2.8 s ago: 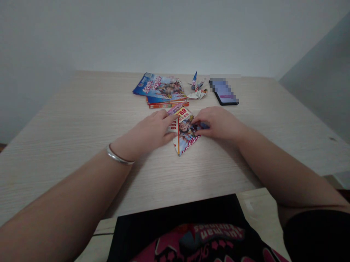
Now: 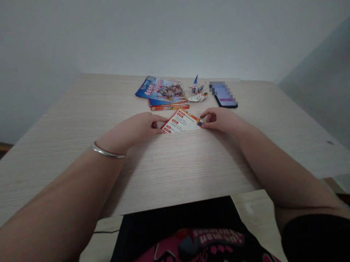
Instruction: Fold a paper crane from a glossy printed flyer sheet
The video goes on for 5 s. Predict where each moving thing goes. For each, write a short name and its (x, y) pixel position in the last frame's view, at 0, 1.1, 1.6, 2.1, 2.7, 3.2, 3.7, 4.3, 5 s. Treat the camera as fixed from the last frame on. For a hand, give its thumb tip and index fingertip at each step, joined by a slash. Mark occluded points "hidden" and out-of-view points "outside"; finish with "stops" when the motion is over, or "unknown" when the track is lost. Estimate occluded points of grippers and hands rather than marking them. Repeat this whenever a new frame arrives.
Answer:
folded glossy printed flyer sheet: (182, 123) (189, 117) (192, 120) (195, 124) (195, 125) (197, 125) (195, 122) (197, 121) (196, 124)
left hand: (165, 131)/(174, 124) (170, 136)/(177, 128) (173, 140)/(178, 135) (177, 143)/(181, 139) (180, 144)/(185, 141) (178, 145)/(181, 142) (180, 142)/(183, 134) (178, 146)/(187, 134) (180, 146)/(188, 141)
right hand: (202, 128)/(199, 119) (202, 131)/(194, 131) (198, 145)/(189, 136) (202, 136)/(200, 139) (199, 134)/(199, 138) (205, 134)/(207, 139) (200, 128)/(204, 131) (201, 126)/(205, 129) (198, 134)/(199, 134)

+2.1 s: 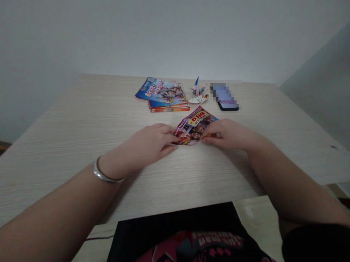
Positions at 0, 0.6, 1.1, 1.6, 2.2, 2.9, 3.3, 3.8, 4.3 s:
left hand: (176, 147)/(181, 143) (179, 149)/(185, 145) (178, 149)/(181, 146) (179, 146)/(183, 137) (177, 150)/(187, 138) (179, 151)/(187, 145) (178, 146)/(179, 147) (178, 147)/(181, 145) (178, 150)/(185, 144)
right hand: (203, 140)/(200, 143) (199, 138)/(199, 142) (205, 138)/(207, 143) (200, 131)/(205, 135) (201, 129)/(205, 133) (199, 138)/(199, 137) (197, 139)/(201, 138) (198, 138)/(200, 137) (197, 136)/(202, 137)

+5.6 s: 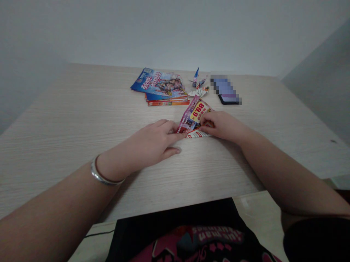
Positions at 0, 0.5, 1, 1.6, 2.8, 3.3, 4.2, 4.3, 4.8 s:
left hand: (179, 150)/(186, 137) (182, 154)/(191, 138) (183, 152)/(190, 140) (182, 152)/(190, 140) (181, 149)/(184, 145) (181, 147)/(188, 138) (181, 149)/(187, 139) (181, 149)/(186, 139) (182, 148)/(184, 143)

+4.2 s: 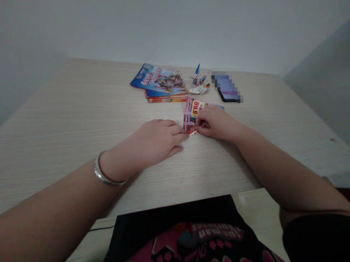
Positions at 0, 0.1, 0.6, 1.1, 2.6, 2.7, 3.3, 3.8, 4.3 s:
left hand: (181, 147)/(187, 137) (182, 147)/(186, 137) (182, 146)/(184, 141) (181, 146)/(189, 135) (187, 153)/(191, 137) (188, 153)/(191, 137) (192, 152)/(195, 131) stops
right hand: (195, 127)/(199, 129) (196, 127)/(199, 129) (197, 127)/(199, 128) (196, 127)/(199, 128) (200, 118)/(199, 98) (201, 117)/(200, 100) (204, 111)/(203, 107) (203, 112)/(203, 110) (203, 111)/(203, 112)

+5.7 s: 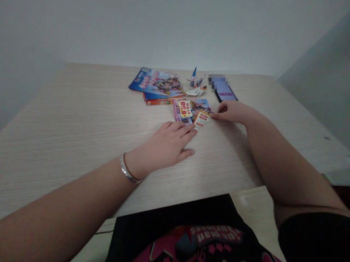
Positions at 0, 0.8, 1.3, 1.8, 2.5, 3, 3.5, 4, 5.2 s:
folded glossy printed flyer sheet: (192, 113) (192, 114) (192, 114) (189, 114) (187, 116) (188, 116) (188, 118) (186, 123) (199, 125)
left hand: (194, 151)/(196, 132) (189, 153)/(192, 137) (183, 141)/(187, 134) (185, 137)/(185, 132) (183, 129)/(178, 131) (174, 127)/(173, 129) (171, 126)/(172, 128) (177, 135)/(176, 137) (174, 140)/(171, 142)
right hand: (210, 117)/(218, 116) (199, 123)/(201, 121) (198, 125)/(196, 123) (192, 129)/(189, 130) (192, 127)/(189, 127) (209, 120)/(206, 120) (204, 120)/(201, 118) (190, 127)/(191, 129) (204, 119)/(210, 120)

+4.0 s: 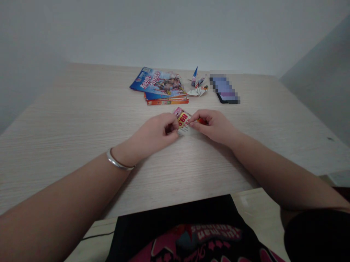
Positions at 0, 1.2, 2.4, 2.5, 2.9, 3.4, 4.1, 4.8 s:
folded glossy printed flyer sheet: (185, 122) (198, 123) (190, 122) (185, 127) (187, 128) (189, 125) (183, 123) (182, 123)
left hand: (176, 133)/(175, 135) (173, 138)/(170, 140) (165, 125)/(165, 127) (169, 122)/(172, 121) (175, 134)/(181, 127) (180, 137)/(184, 129) (181, 143)/(177, 131) (183, 141)/(179, 142)
right hand: (189, 125)/(190, 127) (203, 117)/(209, 118) (207, 118)/(207, 119) (204, 124)/(203, 124) (202, 125)/(194, 126) (196, 134)/(193, 115) (197, 137)/(191, 125) (202, 134)/(195, 134)

